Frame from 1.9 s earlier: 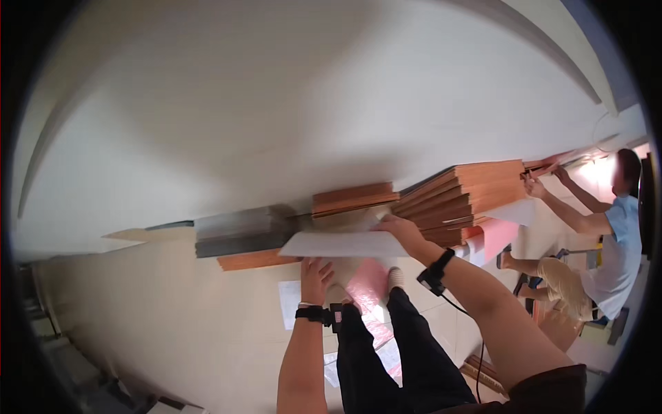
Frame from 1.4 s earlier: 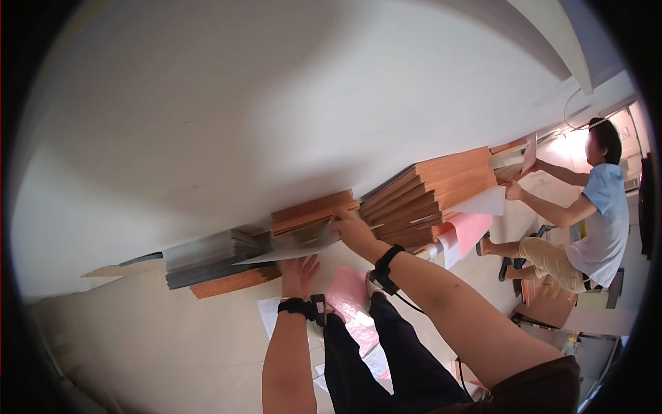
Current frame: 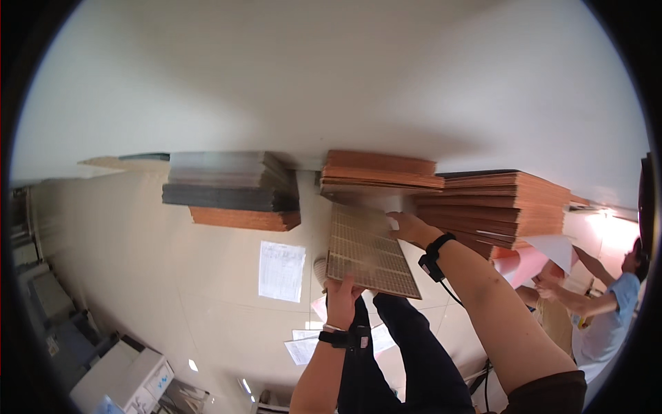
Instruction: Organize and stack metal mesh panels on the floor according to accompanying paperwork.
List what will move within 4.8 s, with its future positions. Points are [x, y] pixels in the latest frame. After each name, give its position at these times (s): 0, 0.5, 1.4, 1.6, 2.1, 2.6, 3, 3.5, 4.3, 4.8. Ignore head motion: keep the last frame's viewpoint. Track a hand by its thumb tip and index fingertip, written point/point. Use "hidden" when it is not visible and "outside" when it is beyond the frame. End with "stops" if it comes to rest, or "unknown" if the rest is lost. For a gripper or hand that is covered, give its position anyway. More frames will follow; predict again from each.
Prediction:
white printed paper sheet: [367, 207] [360, 202] [513, 171] [499, 171] [432, 201] [402, 220] [389, 283] [414, 276] [404, 296] [394, 316]
bunch of copper mesh panels: [368, 257] [370, 263] [372, 180] [381, 184] [381, 211] [345, 201] [351, 227] [354, 232] [353, 237] [361, 252]
left hand: [351, 276]/[346, 263] [357, 280]/[350, 269] [348, 163]/[320, 159] [345, 168]/[323, 162] [345, 201]/[324, 192] [344, 177]/[335, 164] [325, 235]/[301, 238] [331, 240]/[311, 239] [333, 255]/[313, 252] [331, 275]/[317, 272]
right hand: [391, 234]/[388, 215] [370, 222]/[366, 217] [571, 223]/[575, 213] [573, 227]/[575, 219] [510, 213]/[503, 201] [457, 224]/[455, 219] [399, 237]/[393, 219] [405, 200]/[396, 184] [398, 238]/[384, 220] [399, 230]/[393, 222]

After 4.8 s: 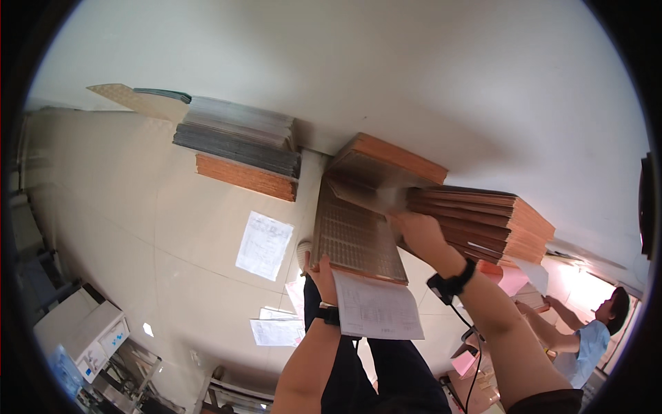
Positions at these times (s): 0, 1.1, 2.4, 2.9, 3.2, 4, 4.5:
white printed paper sheet: [378, 307] hidden hidden hidden [420, 261] [386, 230] [392, 193]
bunch of copper mesh panels: [357, 240] hidden hidden hidden [410, 256] [389, 244] [371, 187]
shiny copper panel with oval pattern: [362, 197] [445, 199] [429, 168] [428, 171] [467, 171] [384, 188] hidden
left hand: [325, 256]/[308, 251] [335, 215]/[322, 209] [349, 211]/[345, 197] [348, 216]/[347, 199] [344, 224]/[330, 217] [346, 223]/[326, 223] [361, 177]/[338, 183]
right hand: [400, 225]/[395, 216] [606, 271]/[592, 257] [598, 254]/[581, 226] [597, 254]/[580, 232] [616, 271]/[607, 266] [420, 201]/[422, 196] [425, 193]/[419, 176]

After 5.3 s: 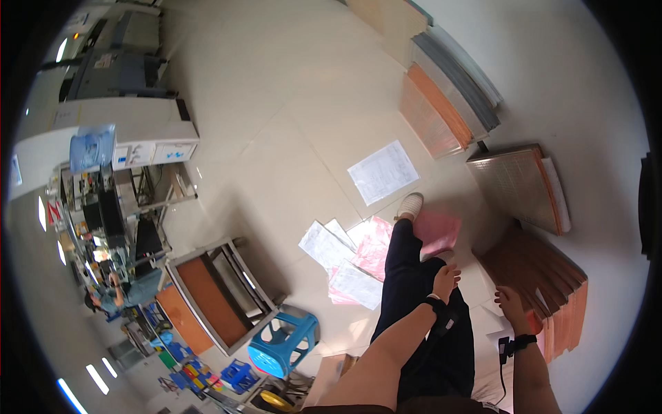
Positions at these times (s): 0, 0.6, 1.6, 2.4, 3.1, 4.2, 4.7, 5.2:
white form in plastic sleeve: [326, 246] [326, 246] [328, 242] [357, 241] [349, 238] [318, 242] [323, 239] [326, 234]
left hand: [454, 270]/[457, 264] [431, 281]/[435, 273] [334, 257]/[328, 262] [343, 247]/[342, 248] [326, 254]/[322, 258] [315, 259]/[312, 258] [318, 256]/[315, 254] [320, 253]/[318, 250]
right hand: [501, 294]/[497, 288] [495, 273]/[489, 270] [420, 217]/[419, 216] [401, 231]/[397, 228] [422, 222]/[419, 220] [408, 226]/[404, 223] [407, 225]/[402, 222] [392, 224]/[388, 219]

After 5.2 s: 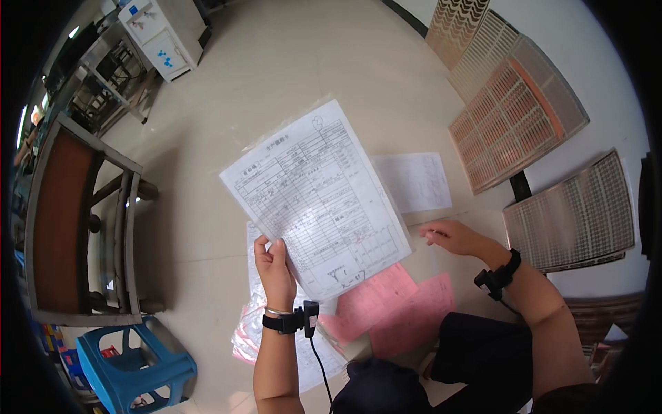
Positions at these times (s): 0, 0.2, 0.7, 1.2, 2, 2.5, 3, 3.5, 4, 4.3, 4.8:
bunch of copper mesh panels: [571, 219] [571, 219] [571, 219] [571, 219] [584, 225] [591, 238] [587, 240] [592, 243] [582, 217] stops
white form in plastic sleeve: [317, 201] [325, 202] [378, 258] [551, 232] hidden hidden hidden [637, 190] [643, 187] stops
left hand: [278, 241]/[275, 234] [284, 240]/[280, 233] [320, 261]/[321, 257] [493, 177]/[497, 169] [595, 159]/[582, 152] [597, 172]/[593, 175] [593, 176]/[590, 179] [597, 177]/[592, 175] [500, 221]/[492, 223] [406, 291]/[398, 291] [471, 406]/[462, 400]
right hand: [431, 237]/[422, 231] [421, 232]/[410, 220] [434, 232]/[425, 195] [583, 258]/[575, 250] unknown

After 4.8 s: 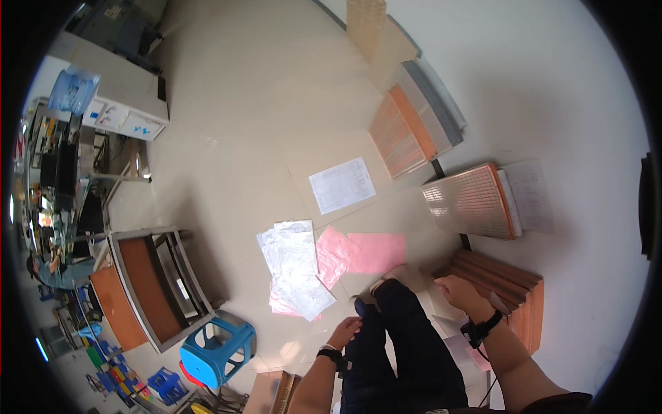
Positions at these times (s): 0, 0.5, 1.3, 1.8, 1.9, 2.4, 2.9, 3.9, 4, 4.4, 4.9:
white form in plastic sleeve: [296, 246] [296, 246] [296, 246] [296, 246] [296, 246] [296, 246] [296, 246] [300, 246] [304, 244] [317, 238] [325, 219]
left hand: [358, 322]/[361, 319] [338, 354]/[342, 349] [259, 303]/[263, 295] [295, 161]/[302, 165] [305, 149]/[312, 156] [283, 83]/[289, 89] [332, 119]/[335, 123] [344, 153]/[345, 153] [344, 154]/[345, 155] [344, 156]/[345, 156] [347, 151]/[347, 152]
right hand: [443, 288]/[439, 281] [401, 319]/[397, 313] [413, 288]/[409, 285] [408, 179]/[403, 177] [413, 182]/[409, 180] [324, 211]/[323, 210] [279, 226]/[280, 225] [285, 242]/[277, 253] [287, 240]/[280, 250] [296, 238]/[295, 239] [293, 269]/[285, 280]

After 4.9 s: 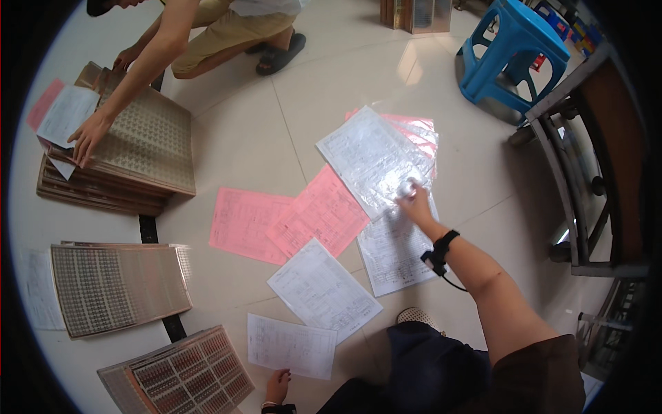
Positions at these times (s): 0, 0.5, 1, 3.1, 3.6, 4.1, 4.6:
white form in plastic sleeve: [372, 160] [366, 163] [331, 199] [149, 383] outside outside outside
bunch of orange copper grid panels: [194, 378] [194, 378] [194, 378] [194, 378] [207, 389] [200, 380] [194, 394]
left hand: [286, 375]/[287, 371] [280, 384]/[280, 380] [282, 380]/[283, 376] outside outside outside outside
right hand: [394, 203]/[410, 182] [405, 178]/[423, 156] [380, 202]/[381, 198] [126, 382]/[127, 373] outside outside outside

